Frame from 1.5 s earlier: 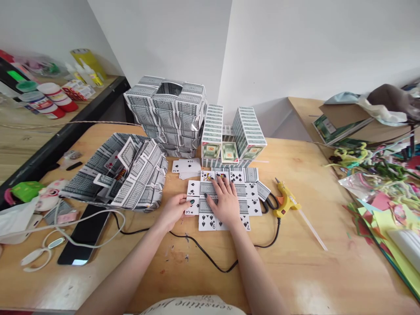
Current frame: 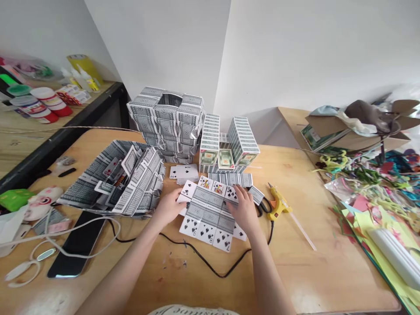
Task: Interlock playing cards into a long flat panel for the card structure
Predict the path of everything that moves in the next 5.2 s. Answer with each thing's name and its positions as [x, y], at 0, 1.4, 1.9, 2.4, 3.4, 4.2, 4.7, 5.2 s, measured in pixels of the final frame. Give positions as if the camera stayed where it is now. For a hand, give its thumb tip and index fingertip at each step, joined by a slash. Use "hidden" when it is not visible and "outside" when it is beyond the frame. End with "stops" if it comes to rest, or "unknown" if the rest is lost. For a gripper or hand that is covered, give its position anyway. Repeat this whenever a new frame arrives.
woven playing card panel: [210, 211] [199, 211] [198, 211] [201, 212] [201, 213] [201, 215] [195, 211] [195, 210]
left hand: [186, 203]/[188, 190] [213, 211]/[209, 195] [212, 212]/[218, 202] [210, 213]/[221, 210] [209, 215]/[219, 217] [209, 212]/[218, 200] [205, 206]/[206, 190] [204, 207]/[206, 191]
right hand: [229, 202]/[234, 187] [226, 216]/[224, 202] [225, 224]/[221, 209] [228, 209]/[225, 209] [221, 213]/[221, 213] [221, 220]/[220, 223] [212, 219]/[212, 228] [209, 221]/[212, 227]

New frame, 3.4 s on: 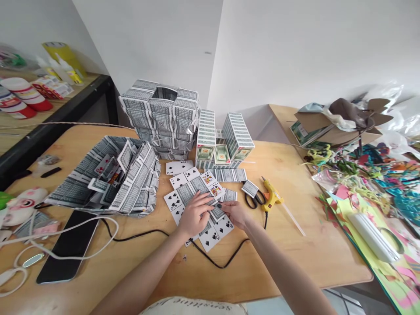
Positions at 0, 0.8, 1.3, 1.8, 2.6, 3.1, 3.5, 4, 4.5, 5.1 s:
woven playing card panel: [198, 208] [199, 210] [192, 206] [192, 206] [191, 207] stops
left hand: [206, 210]/[216, 211] [207, 207]/[215, 194] [202, 201]/[203, 185] [201, 202]/[203, 186] [199, 202]/[203, 189] [198, 202]/[204, 190] [199, 201]/[204, 189] [191, 203]/[203, 190] [202, 204]/[207, 195] [201, 203]/[205, 189]
right hand: [218, 207]/[218, 207] [218, 214]/[217, 217] [209, 213]/[210, 222] [206, 215]/[210, 221] [214, 204]/[212, 202] [208, 209]/[205, 198] [208, 215]/[205, 195] [204, 215]/[204, 196] [207, 220]/[204, 200] [211, 230]/[202, 210]

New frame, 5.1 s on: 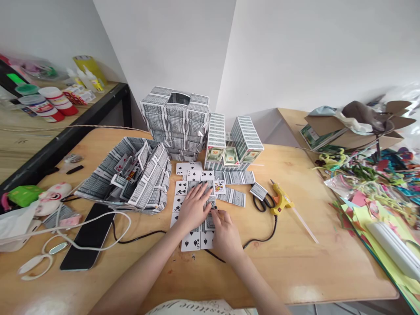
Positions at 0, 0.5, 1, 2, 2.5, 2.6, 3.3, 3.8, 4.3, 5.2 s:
woven playing card panel: [198, 207] [200, 208] [199, 208] [199, 208] [200, 207] [200, 208] [199, 207] [196, 213] [197, 212] [200, 216]
left hand: [210, 204]/[214, 190] [210, 204]/[214, 192] [208, 204]/[212, 193] [207, 204]/[210, 193] [208, 205]/[211, 188] [207, 205]/[210, 188] [209, 206]/[210, 189] [210, 211]/[215, 195] [210, 212]/[213, 191] [222, 218]/[224, 195]
right hand: [220, 230]/[211, 211] [224, 195]/[225, 184] [217, 198]/[216, 187] [214, 204]/[209, 188] [211, 204]/[211, 184] [210, 204]/[211, 183] [215, 194]/[210, 178] [220, 183]/[218, 174] [220, 180]/[215, 178] [220, 186]/[214, 184]

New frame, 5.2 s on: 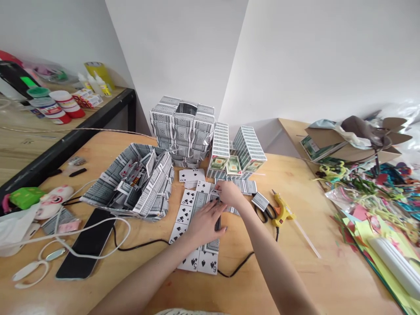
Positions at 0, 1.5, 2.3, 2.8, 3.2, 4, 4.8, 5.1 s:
left hand: [224, 228]/[226, 204] [222, 223]/[221, 199] [223, 237]/[222, 203] [221, 236]/[221, 208] [222, 235]/[220, 208] [221, 234]/[219, 208] [216, 229]/[221, 213] [217, 232]/[225, 213]
right hand: [222, 194]/[216, 191] [205, 209]/[213, 200] [202, 208]/[214, 199] [207, 193]/[207, 179] [206, 189]/[205, 179] [212, 194]/[206, 187] [202, 209]/[201, 198] [187, 211]/[188, 203]

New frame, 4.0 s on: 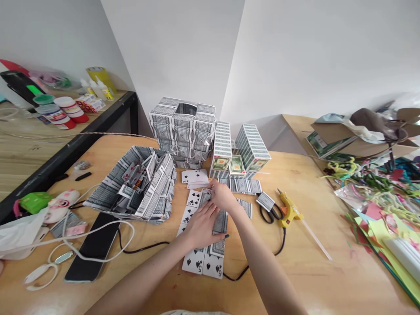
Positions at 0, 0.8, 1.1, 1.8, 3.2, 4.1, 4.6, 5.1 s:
right hand: [215, 194]/[209, 188] [206, 210]/[204, 199] [191, 213]/[192, 204] [210, 204]/[206, 205] [224, 202]/[222, 203] [242, 216]/[240, 222] [232, 207]/[225, 196] [230, 206]/[228, 201]

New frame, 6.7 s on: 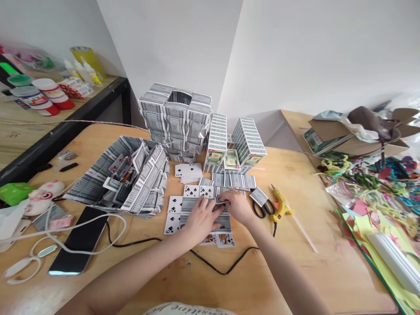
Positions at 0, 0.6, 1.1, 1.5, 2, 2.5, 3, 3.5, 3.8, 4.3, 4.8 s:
woven playing card panel: [204, 214] [205, 214] [205, 214] [205, 214] [204, 215] [205, 215] [205, 216] [204, 221] [202, 224] [203, 214] [205, 211]
left hand: [222, 225]/[222, 208] [221, 222]/[219, 198] [220, 224]/[219, 198] [221, 224]/[220, 199] [221, 223]/[222, 201] [222, 223]/[221, 202] [222, 224]/[221, 202] [207, 211]/[213, 192] [206, 212]/[209, 191] [206, 198]/[206, 188] [207, 190]/[208, 191]
right hand: [229, 203]/[219, 203] [225, 209]/[219, 202] [226, 209]/[224, 200] [227, 210]/[224, 203] [223, 212]/[223, 207] [229, 211]/[226, 208] [229, 210]/[227, 212] [229, 208]/[226, 204] [217, 215]/[213, 206] [223, 199]/[217, 199] [204, 217]/[205, 205]

